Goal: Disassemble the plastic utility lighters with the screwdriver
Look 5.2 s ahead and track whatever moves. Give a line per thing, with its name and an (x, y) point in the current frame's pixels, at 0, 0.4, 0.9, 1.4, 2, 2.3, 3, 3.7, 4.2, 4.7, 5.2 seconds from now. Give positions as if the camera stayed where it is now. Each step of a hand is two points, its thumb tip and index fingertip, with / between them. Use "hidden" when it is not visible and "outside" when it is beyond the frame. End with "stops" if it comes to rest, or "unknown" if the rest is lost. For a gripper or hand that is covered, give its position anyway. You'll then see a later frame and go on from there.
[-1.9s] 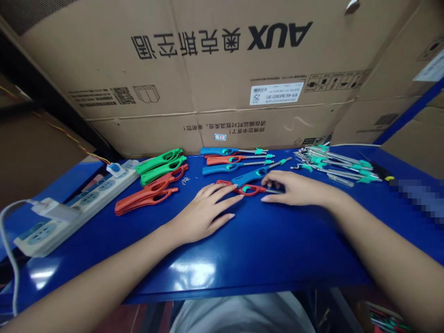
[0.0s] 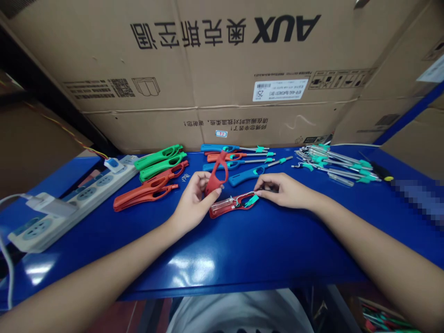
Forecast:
dark red utility lighter casing: (225, 199) (225, 203) (222, 199) (194, 171) (205, 181) (210, 185) (210, 186) (217, 195) (219, 212) (220, 225) (217, 224)
metal lighter tube assembly with teal trigger: (260, 191) (257, 190) (258, 191) (269, 169) (258, 182) (259, 186) (259, 188) (253, 198) (250, 198) (249, 199) (249, 203)
left hand: (221, 188)/(214, 181) (230, 207)/(225, 205) (225, 197)/(224, 195) (209, 181)/(203, 183) (227, 191)/(222, 190) (229, 195)/(223, 193) (225, 189)/(224, 179) (231, 198)/(227, 200) (222, 205)/(229, 205) (223, 213)/(229, 208) (222, 213)/(229, 210)
right hand: (255, 194)/(257, 194) (252, 192)/(252, 195) (256, 191)/(257, 195) (269, 171)/(270, 176) (255, 184)/(252, 186) (256, 189)/(249, 186) (256, 193)/(251, 190) (251, 205)/(238, 200) (253, 201)/(244, 196) (254, 202)/(244, 197) (255, 204)/(244, 201)

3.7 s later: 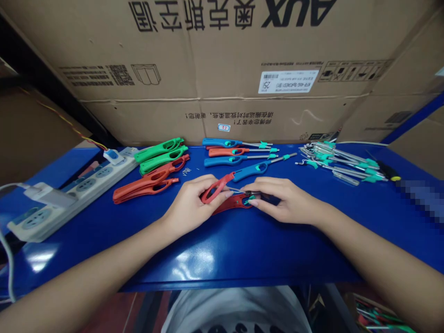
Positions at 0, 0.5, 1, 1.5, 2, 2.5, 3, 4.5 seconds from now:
dark red utility lighter casing: (219, 191) (221, 208) (221, 220) (218, 219) (225, 211) (222, 197) (225, 201) (224, 204)
left hand: (233, 194)/(228, 196) (224, 200)/(231, 200) (224, 209)/(231, 204) (223, 208)/(230, 206) (235, 213)/(239, 202) (236, 206)/(233, 197) (238, 205)/(235, 207) (238, 205)/(237, 203)
right hand: (253, 202)/(240, 195) (256, 197)/(246, 192) (257, 199)/(247, 193) (257, 201)/(246, 197) (255, 203)/(245, 201) (251, 203)/(241, 202) (246, 207)/(235, 206) (247, 207)/(245, 200)

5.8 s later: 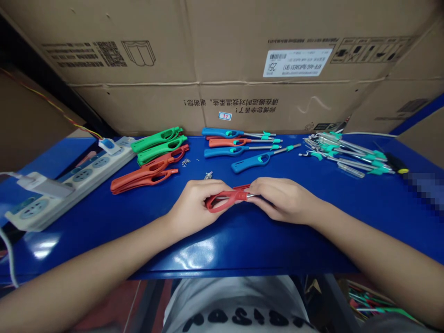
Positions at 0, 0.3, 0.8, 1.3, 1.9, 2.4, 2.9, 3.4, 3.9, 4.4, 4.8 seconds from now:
dark red utility lighter casing: (227, 199) (228, 199) (207, 165) (205, 171) (228, 181) (232, 177) (245, 189) (182, 169) (151, 159) stops
blue utility lighter casing: (250, 162) (250, 162) (250, 162) (250, 162) (250, 162) (250, 162) (252, 161) (247, 165) (228, 178) (237, 188) (235, 192)
metal lighter tube assembly with teal trigger: hidden hidden (251, 187) (252, 187) (250, 195) (327, 141) hidden hidden hidden hidden hidden
left hand: (237, 201)/(238, 202) (238, 202)/(237, 203) (231, 180)/(223, 171) (207, 181)/(198, 183) (253, 199)/(244, 195) (235, 191)/(238, 175) (242, 197)/(246, 185) (173, 177)/(180, 175) (152, 159)/(157, 151) (231, 195)/(236, 183) (233, 200)/(236, 188)
right hand: (250, 201)/(247, 198) (250, 202)/(248, 201) (252, 192)/(249, 185) (250, 191)/(252, 190) (240, 203)/(250, 203) (323, 144)/(324, 147) (276, 157)/(272, 146) (269, 159)/(263, 157) (257, 177)/(252, 175) (240, 199)/(245, 185) (244, 201)/(248, 190)

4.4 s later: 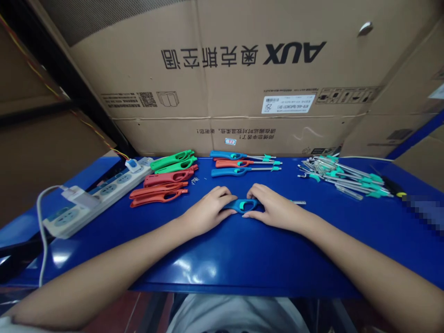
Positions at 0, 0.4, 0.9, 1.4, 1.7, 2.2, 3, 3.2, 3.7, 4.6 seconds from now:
blue utility lighter casing: (240, 205) (238, 209) (241, 208) (242, 209) (242, 204) (229, 183) (236, 204) (237, 205) (207, 165) (253, 192)
metal lighter tube assembly with teal trigger: hidden hidden hidden hidden hidden (252, 201) (256, 196) (255, 194) (270, 171) (322, 160)
left hand: (235, 211)/(240, 201) (237, 216)/(240, 206) (237, 217)/(240, 207) (238, 216)/(243, 206) (239, 211)/(243, 202) (231, 194)/(229, 184) (234, 207)/(234, 205) (234, 205)/(234, 204) (224, 175)/(222, 180) (242, 202)/(255, 191)
right hand: (243, 216)/(248, 203) (246, 218)/(250, 207) (247, 217)/(248, 204) (246, 220)/(251, 205) (250, 209)/(250, 199) (252, 199)/(258, 205) (256, 195)/(256, 201) (256, 192)/(258, 200) (271, 172)/(274, 181) (319, 159)/(319, 165)

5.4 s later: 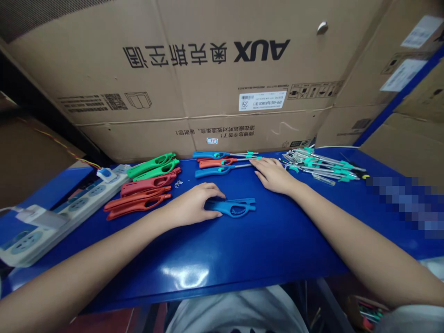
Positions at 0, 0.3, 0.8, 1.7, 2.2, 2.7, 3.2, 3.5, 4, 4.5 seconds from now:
blue utility lighter casing: (231, 207) (219, 211) (152, 170) (144, 176) stops
blue utility lighter casing: (213, 171) (216, 173) (233, 210) (230, 211) (226, 207) (223, 195) (215, 195) (219, 203) (218, 198) (205, 184)
metal lighter tube assembly with teal trigger: hidden hidden hidden hidden hidden hidden (239, 196) (244, 195) (242, 198) (232, 204)
left hand: (220, 213)/(227, 201) (203, 216)/(215, 207) (142, 177)/(145, 170) (228, 217)/(233, 208) (229, 217)/(229, 208) (224, 204)/(224, 197) (217, 207)/(217, 195) (220, 208)/(222, 206) (213, 204)/(216, 206) (227, 194)/(227, 197)
right hand: (256, 171)/(248, 164) (264, 178)/(259, 178) (258, 216)/(246, 192) (240, 223)/(242, 206) (238, 220)/(240, 203) (240, 196)/(242, 198) (242, 193)/(244, 196) (239, 198)/(244, 198) (243, 196)/(250, 203) (234, 203)/(237, 209)

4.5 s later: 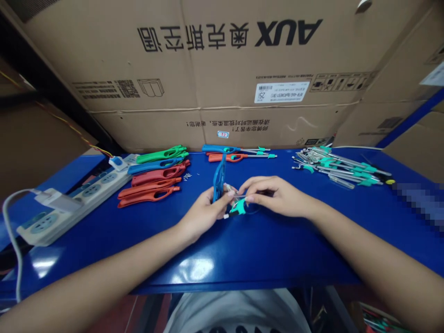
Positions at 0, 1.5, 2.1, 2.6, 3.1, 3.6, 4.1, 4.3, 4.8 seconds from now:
blue utility lighter casing: (220, 179) (238, 212) (160, 147) (171, 151) (158, 151) stops
orange-red utility lighter: (225, 157) (225, 158) (237, 191) (233, 195) (240, 209) (239, 209) (238, 198) (233, 188) (236, 203)
left hand: (239, 190)/(238, 193) (225, 217)/(237, 207) (158, 154)/(156, 149) (183, 155)/(184, 147) (235, 215)/(241, 206) (236, 215)/(240, 205) (236, 206)/(238, 196) (232, 195)/(233, 187) (227, 207)/(234, 200)
right hand: (247, 200)/(249, 207) (270, 169)/(267, 159) (283, 195)/(277, 185) (245, 203)/(246, 193) (248, 220)/(250, 204) (249, 219)/(252, 205) (249, 197)/(251, 198) (247, 195)/(251, 198) (253, 191)/(257, 194)

